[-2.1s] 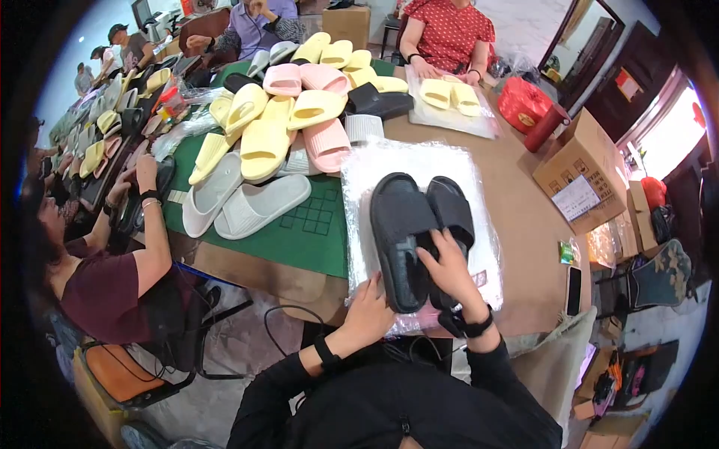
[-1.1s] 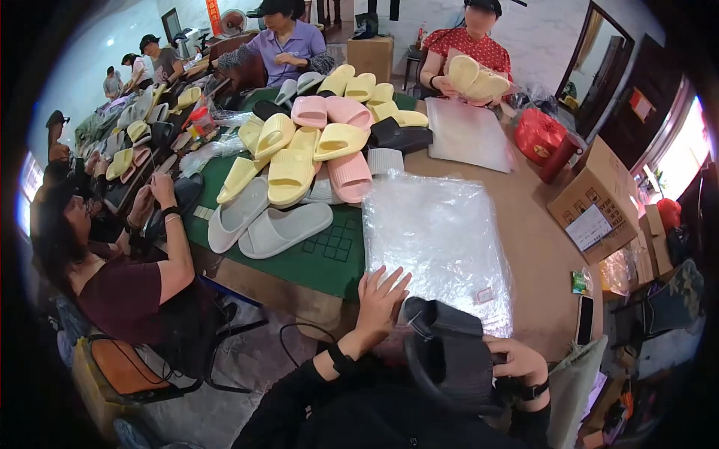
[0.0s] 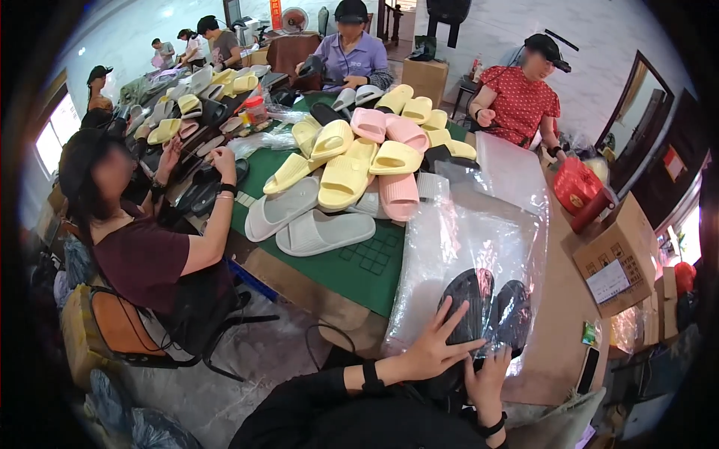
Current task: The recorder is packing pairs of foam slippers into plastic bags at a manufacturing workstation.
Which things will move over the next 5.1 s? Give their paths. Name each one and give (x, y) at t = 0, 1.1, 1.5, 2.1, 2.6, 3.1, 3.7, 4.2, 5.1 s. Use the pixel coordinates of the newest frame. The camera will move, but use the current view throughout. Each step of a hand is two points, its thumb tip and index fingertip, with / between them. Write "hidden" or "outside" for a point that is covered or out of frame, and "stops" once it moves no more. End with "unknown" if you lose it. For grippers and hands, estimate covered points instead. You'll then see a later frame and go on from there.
pair of black slippers: (483, 320) (457, 295) (464, 298) stops
clear plastic bag: (485, 281) (460, 285) (463, 288) (461, 286) (460, 286) (461, 287) (456, 289) (462, 292) (463, 289)
left hand: (465, 352)/(483, 343) (304, 253)/(293, 228) (226, 242)/(201, 224) (278, 166)/(267, 146) (268, 164)/(260, 145) (281, 151)/(271, 124) (272, 248)/(267, 234) (385, 369)/(394, 348) (379, 298)/(370, 259)
right hand: (467, 360)/(487, 346) (448, 339)/(470, 310) (458, 342)/(482, 319) (452, 346)/(482, 322) (450, 348)/(480, 324) (451, 347)/(480, 325) (448, 343)/(472, 321) (426, 352)/(447, 324) (436, 349)/(462, 319)

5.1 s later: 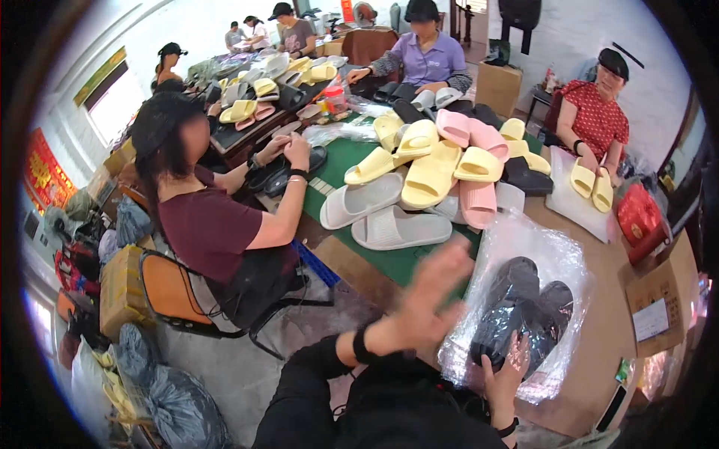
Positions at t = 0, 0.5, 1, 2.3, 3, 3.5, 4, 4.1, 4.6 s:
left hand: (457, 302)/(457, 263) (560, 349)/(576, 305) (554, 403)/(579, 388) (495, 371)/(512, 340) (483, 334)/(489, 310) (488, 337)/(490, 309) (479, 330)/(484, 310) stops
right hand: (487, 361)/(518, 335) (450, 399)/(469, 347) (419, 398)/(430, 342) (515, 382)/(515, 384) (488, 368)/(511, 336) (493, 366)/(511, 341) (494, 388)/(524, 352) (495, 390)/(522, 353) (517, 376)/(533, 354)

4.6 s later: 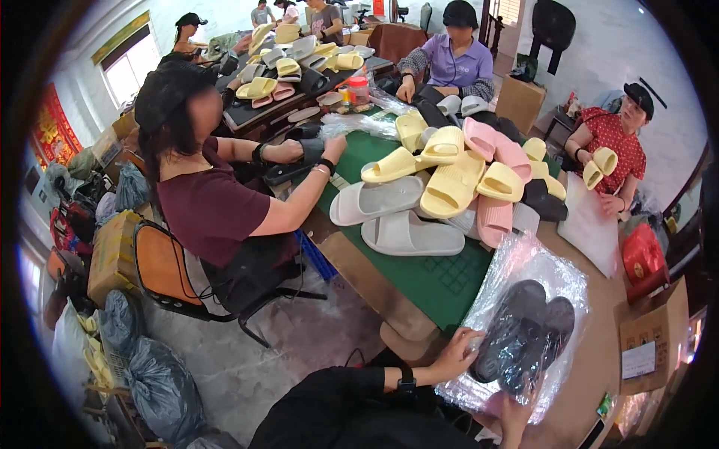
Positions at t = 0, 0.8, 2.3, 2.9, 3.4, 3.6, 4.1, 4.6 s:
pair of black slippers: (524, 337) (537, 323) stops
left hand: (473, 351)/(483, 333) (473, 355)/(481, 339) (460, 348)/(470, 337) (460, 349)/(471, 339) (450, 340)/(457, 337) (449, 351)/(460, 334) (460, 357)/(470, 338) (450, 351)/(463, 335)
right hand: (505, 397)/(525, 377) (470, 385)/(479, 373) (464, 367)/(478, 357) (470, 390)/(486, 370) (441, 372)/(479, 340) (455, 364)/(481, 342) (473, 363)/(481, 353) (471, 362)/(487, 350)

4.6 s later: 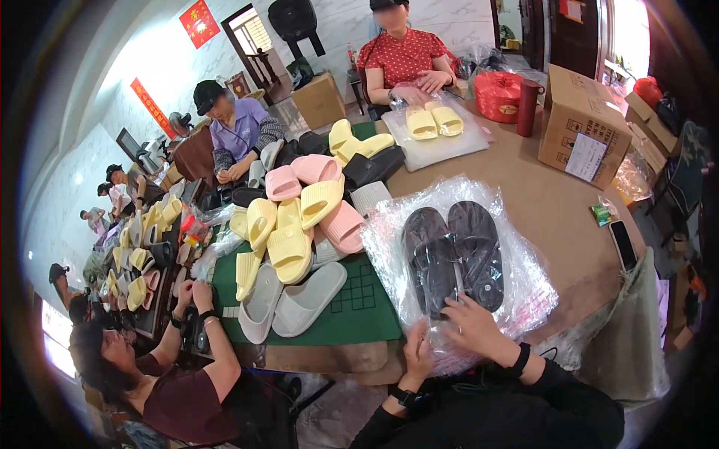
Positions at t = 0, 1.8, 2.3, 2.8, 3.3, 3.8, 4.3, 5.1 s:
clear plastic bag: (456, 267) (549, 224) stops
left hand: (424, 339)/(420, 319) (431, 335)/(435, 322) (423, 337)/(400, 312) (364, 387)/(369, 384) (361, 439)/(370, 431) (376, 445)/(385, 437) (375, 443)/(385, 437) outside
right hand: (444, 332)/(446, 312) (519, 287)/(530, 263) (504, 302)/(525, 273) (520, 296)/(534, 271) (523, 292)/(536, 269) (528, 302)/(551, 278) (428, 345)/(432, 320) (435, 339)/(437, 316)

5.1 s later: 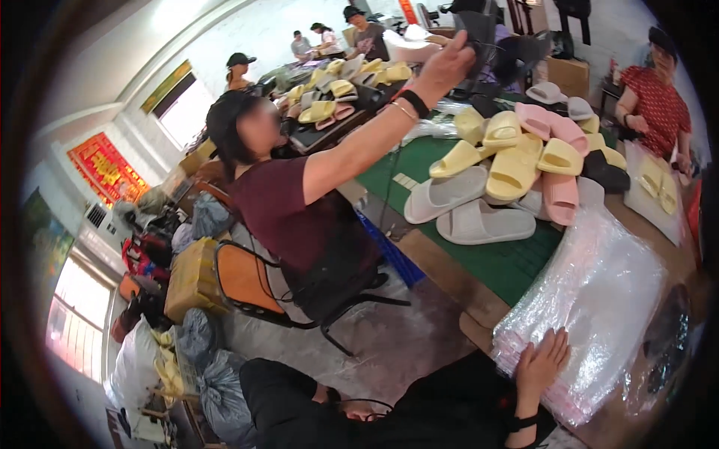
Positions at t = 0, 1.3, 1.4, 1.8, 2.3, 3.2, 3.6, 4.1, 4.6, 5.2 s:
pair of black slippers: (500, 54) (500, 54) (500, 54) (532, 141) (533, 135) (666, 263) (638, 305) (595, 306) (593, 300) (597, 290)
left hand: (373, 391)/(384, 389) (508, 197)/(506, 186) (506, 169)/(502, 165) (521, 140)/(518, 145) (531, 148)/(533, 148) (653, 238)/(656, 207) (608, 288)/(620, 264) (564, 300)/(569, 295) (563, 299)/(566, 301) (554, 330)/(565, 305)
right hand: (535, 348)/(555, 332) (532, 345)/(554, 331) (531, 346)/(552, 331) (536, 346)/(556, 330) (538, 346)/(558, 329) (538, 345)/(557, 333) (538, 345)/(558, 330) (532, 359)/(551, 341) (604, 352)/(624, 326) (592, 338)/(605, 318)

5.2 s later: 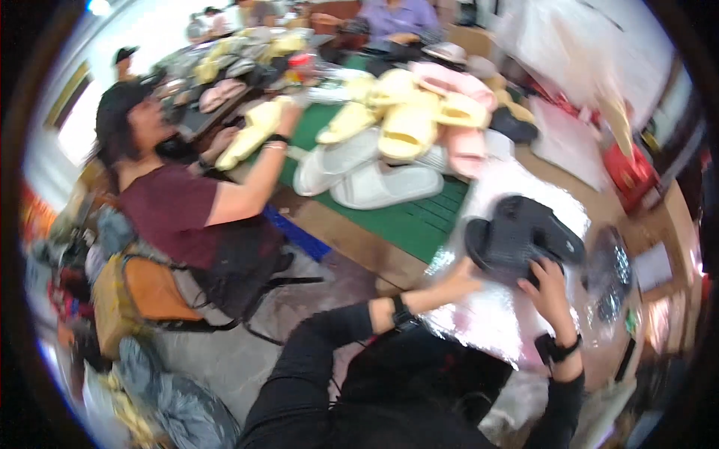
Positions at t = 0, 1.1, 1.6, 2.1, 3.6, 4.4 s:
pair of black slippers: (524, 241) (527, 249) (521, 266) (481, 373) (535, 276) (514, 253)
clear plastic bag: (511, 264) (511, 264) (511, 264) (516, 259) (549, 249) (511, 250)
left hand: (480, 283)/(486, 257) (469, 311)/(483, 291) (474, 311)/(486, 293) (473, 290)/(492, 279) (500, 322)/(506, 284) (475, 302)/(472, 265)
right hand: (523, 285)/(533, 264) (523, 273)/(522, 261) (529, 293)/(530, 271) (508, 407)/(497, 380) (520, 305)/(536, 302) (506, 315)/(523, 285)

